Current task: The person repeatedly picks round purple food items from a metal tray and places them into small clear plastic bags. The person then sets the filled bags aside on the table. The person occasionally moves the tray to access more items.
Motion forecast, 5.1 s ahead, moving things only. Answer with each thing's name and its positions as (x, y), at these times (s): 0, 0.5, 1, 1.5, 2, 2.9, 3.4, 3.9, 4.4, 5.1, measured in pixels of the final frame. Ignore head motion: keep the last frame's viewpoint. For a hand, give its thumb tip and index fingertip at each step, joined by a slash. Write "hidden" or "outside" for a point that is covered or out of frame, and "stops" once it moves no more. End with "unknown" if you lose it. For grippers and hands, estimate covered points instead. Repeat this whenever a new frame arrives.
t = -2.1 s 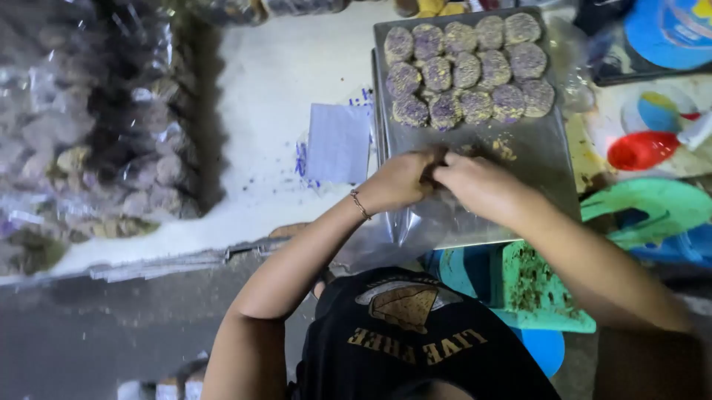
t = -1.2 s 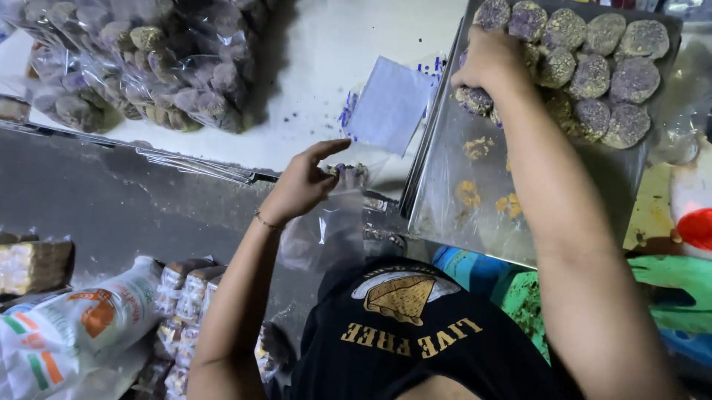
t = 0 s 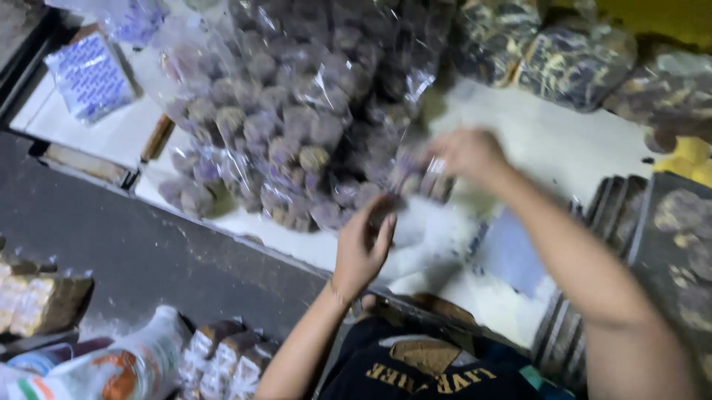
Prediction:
clear plastic bag: (421, 180) (399, 79) hidden hidden hidden hidden hidden hidden hidden hidden
clear plastic bag: hidden hidden (560, 311) (580, 361) (522, 383) (491, 346) (549, 336) (602, 378) (566, 379) (580, 306)
round purple pastry: (697, 301) (697, 301) (697, 301) (697, 301) (675, 338) (710, 349) (710, 349) (710, 349) (692, 370) hidden
stack of purple pastries: outside outside outside outside outside outside outside outside (684, 337) (576, 277)
pair of purple pastries: (697, 215) (697, 215) (697, 215) (697, 215) (697, 215) (697, 215) (697, 215) (697, 215) (697, 215) (675, 210)
left hand: (392, 218)/(388, 197) (389, 228)/(383, 238) (568, 294)/(588, 307) (570, 329)/(545, 324) (494, 350)/(514, 336) (473, 307)/(493, 309) (545, 316)/(585, 327) (621, 355)/(649, 362) (633, 364)/(644, 334) (579, 277)/(619, 244)
right hand: (440, 158)/(429, 149) (418, 52)/(420, 32) (555, 303)/(561, 306) (628, 386)/(625, 392) (647, 352)/(671, 338) outside outside outside (679, 383)/outside (686, 228)/(657, 192)

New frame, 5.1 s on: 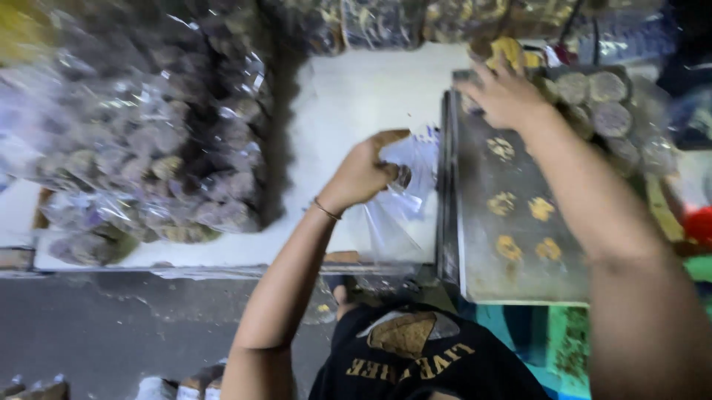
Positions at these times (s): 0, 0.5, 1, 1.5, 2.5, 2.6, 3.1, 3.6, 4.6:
clear plastic bag: (400, 194) (349, 185) (285, 133) (235, 66) hidden hidden hidden hidden hidden
clear plastic bag: hidden hidden hidden (206, 169) (413, 225) (410, 238) (402, 255) (401, 259) (365, 243)
pair of purple pastries: (478, 94) (372, 124) hidden hidden hidden hidden hidden hidden hidden
round purple pastry: (586, 162) (586, 162) (586, 162) (586, 162) (586, 162) (580, 162) (565, 182) (525, 193) (525, 193)
stack of purple pastries: hidden hidden hidden hidden (612, 125) (612, 125) (612, 125) (612, 125) (590, 121)
left hand: (386, 170)/(408, 132) (348, 138)/(367, 114) (257, 105)/(268, 106) (197, 134)/(197, 155) (400, 202)/(414, 199) (390, 216)/(407, 211) (378, 241)/(394, 232) (375, 246)/(391, 236) (342, 219)/(361, 217)
right hand: (489, 105)/(455, 85) (363, 143)/(380, 97) (299, 124)/(298, 98) (236, 44)/(226, 24) (497, 195)/(509, 174) (544, 174)/(586, 150) (548, 192)/(575, 173) (576, 181)/(593, 158) (574, 127)/(591, 106)

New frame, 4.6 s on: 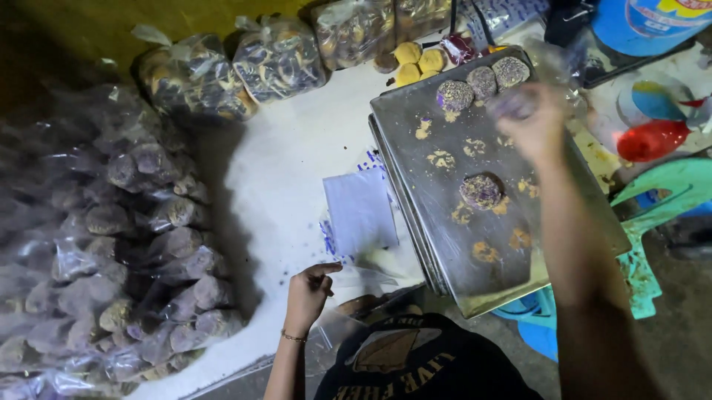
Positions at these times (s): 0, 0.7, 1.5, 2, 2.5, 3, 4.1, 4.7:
clear plastic bag: (356, 294) (381, 296) (429, 255) (355, 238) (346, 232) (369, 229) (295, 224) (139, 171)
round purple pastry: (481, 191) (481, 191) (432, 187) hidden hidden hidden hidden hidden
stack of purple pastries: (512, 106) (505, 76) (441, 193) (358, 220) (348, 212) (369, 219) hidden hidden
left hand: (324, 280)/(341, 270) (346, 283)/(364, 265) (462, 219)/(462, 182) (342, 214)/(347, 171) (339, 206)/(347, 171) (352, 217)/(360, 184) (268, 222)/(271, 202) (145, 181)/(142, 183)
right hand: (500, 113)/(507, 93) (495, 100)/(516, 45) (450, 208)/(438, 202) (481, 98)/(441, 105) (471, 107)/(435, 90) (502, 102)/(476, 68) (303, 202)/(305, 204) (449, 104)/(445, 82)

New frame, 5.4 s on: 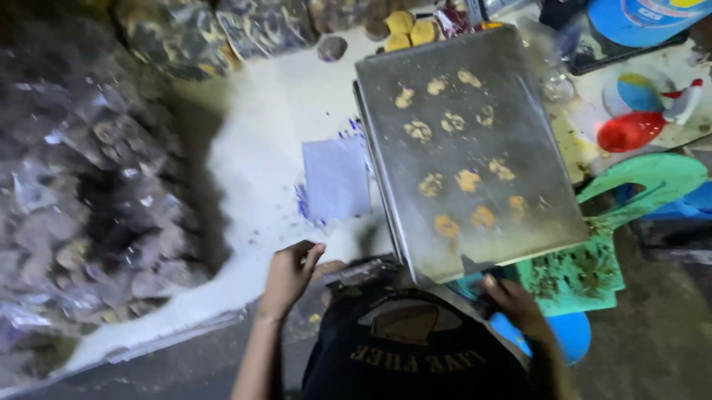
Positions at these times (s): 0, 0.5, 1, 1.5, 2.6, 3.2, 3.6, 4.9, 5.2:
shiny metal baking tray: (465, 156) (482, 150) (273, 306) outside outside outside hidden hidden hidden
clear plastic bag: (350, 272) (311, 346) outside outside hidden outside outside (400, 273) (432, 289)
stack of purple pastries: hidden hidden hidden hidden hidden hidden hidden (544, 183) (528, 199)
left hand: (324, 246)/(318, 260) (294, 332)/(291, 327) outside outside outside outside outside (366, 271)/(378, 265) (408, 300)/(412, 298)
right hand: (487, 279)/(474, 289) (488, 243)/(494, 246) (376, 383)/(374, 348) (142, 360)/(138, 350) outside outside outside (550, 210)/(538, 192) (522, 212)/(536, 191)

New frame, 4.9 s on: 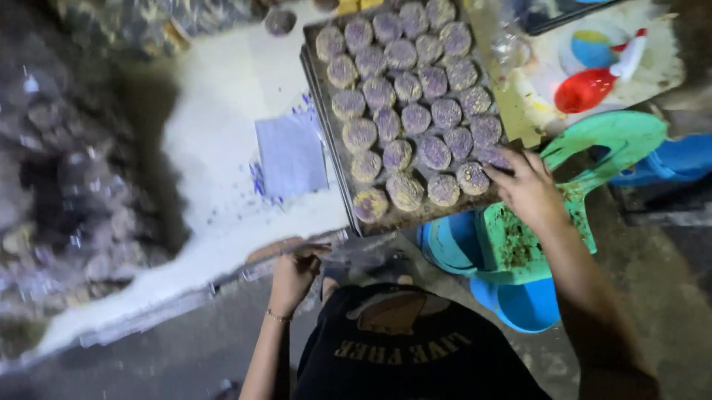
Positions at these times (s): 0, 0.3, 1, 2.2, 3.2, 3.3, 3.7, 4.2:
clear plastic bag: (350, 261) (384, 275) (383, 278) (291, 241) (314, 252) (317, 254) (328, 252) (249, 241)
stack of purple pastries: (495, 161) (477, 179) (452, 193) (300, 224) (308, 258) (308, 259) (320, 256) hidden
pair of purple pastries: hidden hidden hidden hidden (355, 142) (352, 141) (345, 152) hidden
left hand: (316, 260)/(328, 254) (359, 287)/(364, 284) (370, 288)/(379, 279) (286, 233)/(297, 205) (301, 273)/(290, 228) (301, 275)/(291, 229) (311, 266)/(302, 221) (225, 241)/(230, 233)
right hand: (503, 189)/(489, 171) (472, 193)/(483, 171) (446, 209)/(454, 188) (316, 234)/(291, 230) (342, 206)/(338, 182) (339, 171)/(341, 129) (339, 169)/(341, 131) (259, 238)/(252, 218)

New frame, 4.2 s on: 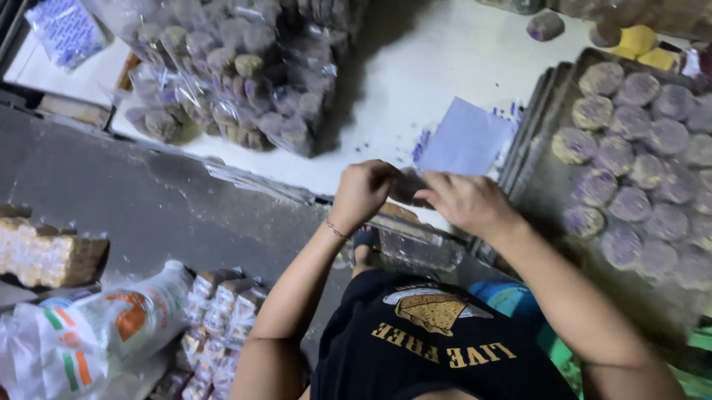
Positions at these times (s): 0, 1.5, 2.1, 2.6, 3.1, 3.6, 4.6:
clear plastic bag: hidden (450, 252) (453, 272) (441, 273) (438, 268) (433, 251) (503, 228)
round purple pastry: hidden (596, 270) (596, 270) (596, 270) (596, 270) (596, 270) (650, 220)
stack of purple pastries: hidden (624, 251) (624, 251) (620, 251) (603, 229) (624, 220) (693, 240)
left hand: (391, 180)/(399, 176) (458, 221)/(451, 229) (445, 244)/(449, 246) (418, 261)/(433, 257) (415, 255)/(432, 252) (431, 233)/(431, 237) (523, 219)/(565, 204)
right hand: (421, 199)/(426, 179) (515, 236)/(510, 254) (527, 297)/(510, 267) (587, 261)/(618, 253) (581, 237)/(623, 223) (597, 217)/(665, 209) (651, 249)/outside

